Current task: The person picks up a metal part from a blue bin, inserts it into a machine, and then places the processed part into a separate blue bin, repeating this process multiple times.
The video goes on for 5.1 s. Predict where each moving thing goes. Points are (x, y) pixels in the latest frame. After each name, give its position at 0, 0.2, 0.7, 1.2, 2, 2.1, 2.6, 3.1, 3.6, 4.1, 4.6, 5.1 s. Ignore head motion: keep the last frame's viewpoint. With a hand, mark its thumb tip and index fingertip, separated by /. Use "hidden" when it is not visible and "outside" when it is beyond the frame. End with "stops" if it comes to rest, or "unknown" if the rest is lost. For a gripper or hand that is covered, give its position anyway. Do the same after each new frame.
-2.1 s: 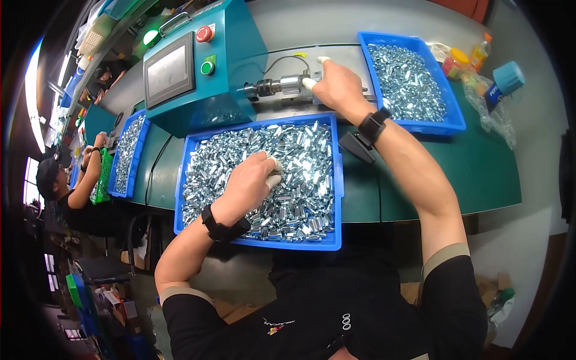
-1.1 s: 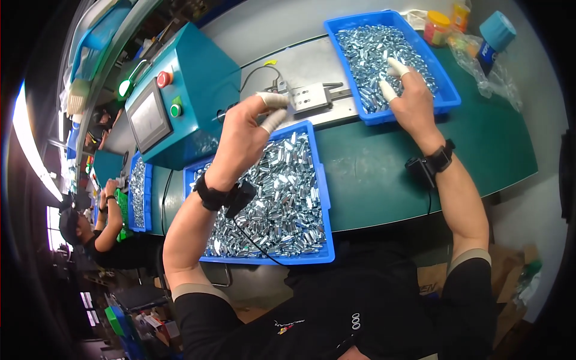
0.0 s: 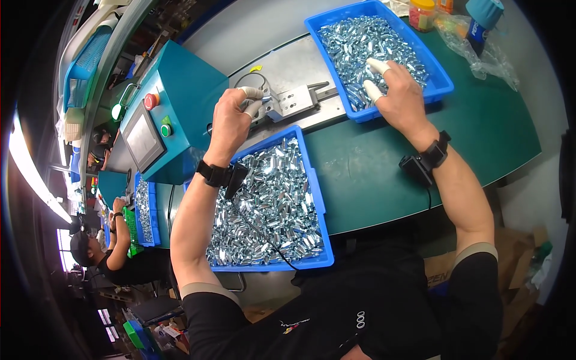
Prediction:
sliding metal fixture block: (292, 101) (292, 101) (292, 101) (278, 102) (268, 110) (269, 110) (267, 111) (271, 107) (281, 104) (292, 101) stops
small silver metal sleeve: hidden hidden hidden hidden hidden hidden hidden hidden hidden (265, 111) (267, 98) hidden
left hand: (258, 104)/(259, 95) (257, 104)/(258, 95) (259, 108)/(262, 102) (253, 136)/(254, 121) (255, 174)/(254, 163) (260, 174)/(259, 162) (273, 173)/(272, 160) (278, 171)/(274, 160) (270, 180)/(270, 174) (263, 119)/(260, 110) (263, 101)/(262, 94) (254, 112)/(264, 99)
right hand: (371, 84)/(371, 62) (370, 84)/(369, 63) (369, 82)/(369, 62) (286, 117)/(278, 87) (283, 127)/(269, 98) (283, 127)/(269, 99) (281, 129)/(266, 99) (281, 120)/(272, 89) (261, 97)/(267, 78) (363, 70)/(366, 42) (366, 75)/(369, 48) (327, 102)/(319, 71)

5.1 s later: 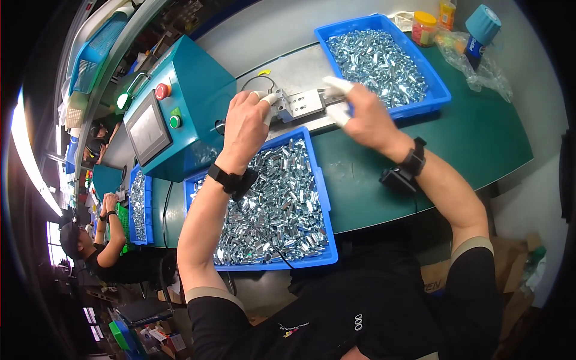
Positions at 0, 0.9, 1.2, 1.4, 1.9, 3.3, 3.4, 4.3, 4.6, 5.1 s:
sliding metal fixture block: (301, 103) (280, 111) (278, 111) (279, 111) (279, 111) (301, 103) (301, 103) (285, 105) (280, 108) (278, 110)
left hand: (264, 111)/(275, 99) (255, 172)/(255, 161) (265, 177)/(266, 166) (269, 178)/(270, 166) (274, 176)/(273, 168) (270, 102)/(273, 95) (268, 103)/(273, 97) (254, 140)/(258, 129) (243, 168)/(244, 157) (253, 177)/(252, 166)
right hand: (336, 105)/(330, 76) (290, 121)/(282, 97) (288, 120)/(281, 97) (289, 121)/(281, 96) (288, 120)/(281, 96) (370, 82)/(374, 60) (370, 82)/(375, 62) (292, 116)/(286, 91) (287, 117)/(280, 95) (288, 120)/(282, 96)

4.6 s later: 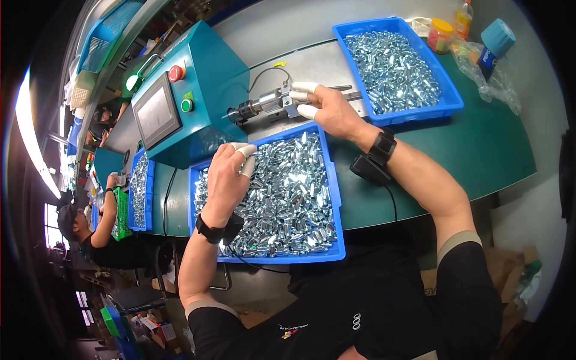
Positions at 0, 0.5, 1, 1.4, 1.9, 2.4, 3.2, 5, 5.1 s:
sliding metal fixture block: (292, 102) (291, 104) (291, 104) (301, 100) (308, 99) (316, 98) (316, 98) (292, 103) (292, 103)
small silver metal sleeve: hidden hidden hidden hidden (271, 159) (287, 104) hidden hidden hidden
left hand: (251, 159)/(254, 148) (260, 169)/(261, 158) (261, 168)/(262, 158) (267, 168)/(266, 160) (269, 165)/(269, 157) (284, 110)/(284, 101) (280, 100)/(288, 92) (261, 169)/(261, 157) (263, 169)/(263, 158)
right hand: (300, 111)/(294, 89) (301, 114)/(296, 89) (299, 114)/(294, 89) (305, 106)/(303, 82) (286, 92)/(289, 70) (382, 76)/(388, 55) (381, 82)/(384, 62) (298, 113)/(291, 88) (298, 113)/(291, 89)

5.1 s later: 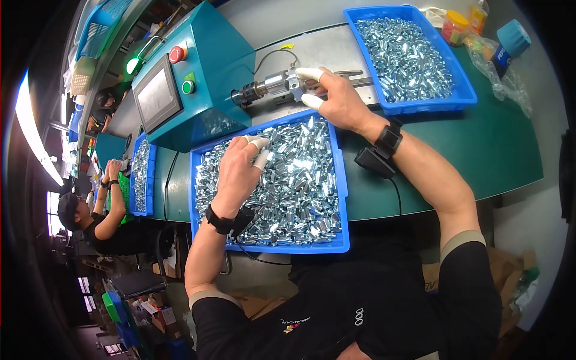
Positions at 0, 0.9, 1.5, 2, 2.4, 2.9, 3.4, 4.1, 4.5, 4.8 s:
sliding metal fixture block: (299, 86) (314, 84) (325, 82) (325, 82) (325, 82) (325, 82) (325, 82) (325, 82) (307, 81) (301, 83)
small silver metal sleeve: hidden (288, 143) (299, 72) (295, 76) hidden hidden hidden hidden hidden hidden
left hand: (266, 154)/(266, 143) (284, 151)/(283, 141) (297, 75)/(296, 65) (290, 82)/(293, 73) (290, 79)/(294, 71) (290, 78)/(295, 73) (291, 81)/(295, 77) (291, 81)/(296, 76) (275, 120)/(279, 108) (259, 145)/(261, 133)
right hand: (305, 97)/(298, 71) (293, 73)/(299, 56) (410, 62)/(419, 44) (406, 65)/(414, 48) (407, 66)/(414, 49) (407, 66)/(413, 50) (407, 67)/(412, 51) (402, 68)/(407, 49) (314, 93)/(309, 65) (310, 92)/(305, 69)

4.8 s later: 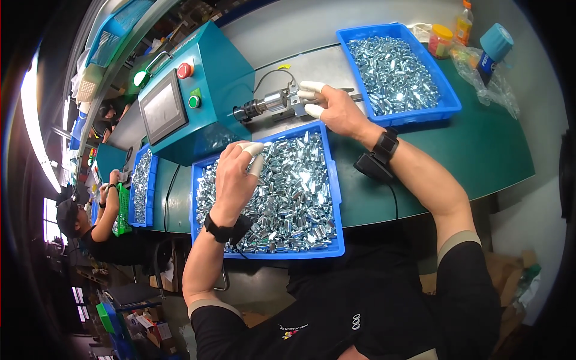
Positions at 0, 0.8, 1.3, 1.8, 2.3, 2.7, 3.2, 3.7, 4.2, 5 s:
sliding metal fixture block: (299, 101) (295, 104) (296, 103) (299, 96) (314, 101) (314, 101) (314, 101) (314, 101) (314, 101) (297, 103)
small silver metal sleeve: hidden hidden hidden hidden (287, 126) (298, 91) (295, 92) (294, 92) hidden hidden
left hand: (260, 157)/(261, 146) (257, 164)/(257, 156) (269, 155)/(266, 146) (273, 155)/(272, 148) (285, 130)/(285, 120) (294, 96)/(296, 88) (288, 97)/(294, 89) (289, 96)/(296, 88) (287, 103)/(294, 93) (274, 165)/(277, 154)
right hand: (307, 109)/(302, 88) (307, 115)/(299, 91) (304, 114)/(298, 90) (297, 98)/(302, 76) (311, 82)/(316, 65) (396, 81)/(406, 58) (396, 81)/(406, 60) (395, 83)/(404, 63) (381, 91)/(387, 67) (309, 110)/(303, 89)

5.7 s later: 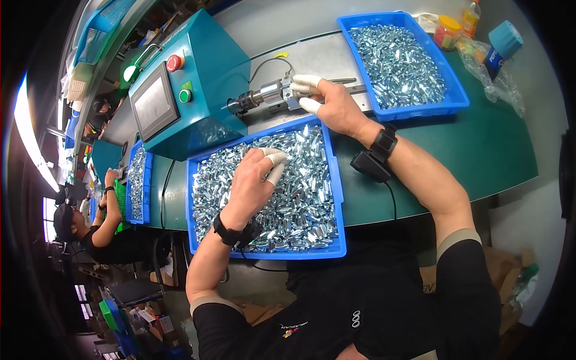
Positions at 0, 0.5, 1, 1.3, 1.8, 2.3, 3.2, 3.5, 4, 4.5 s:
sliding metal fixture block: (293, 94) (294, 92) (301, 85) (307, 87) (318, 89) (318, 89) (318, 89) (307, 89) (297, 91) (293, 94)
small silver metal sleeve: hidden hidden hidden hidden (300, 150) (291, 109) hidden hidden hidden hidden
left hand: (281, 167)/(284, 156) (290, 157)/(294, 143) (295, 158)/(294, 145) (298, 154)/(298, 142) (299, 156)/(299, 146) (290, 117)/(288, 109) (286, 91)/(295, 82) (281, 127)/(289, 116) (279, 162)/(285, 152) (279, 167)/(285, 157)
right hand: (302, 102)/(296, 79) (300, 97)/(295, 76) (298, 89)/(303, 67) (290, 81)/(298, 63) (380, 71)/(390, 47) (396, 73)/(405, 51) (389, 79)/(393, 58) (323, 101)/(318, 74) (307, 104)/(299, 75) (303, 108)/(294, 79)

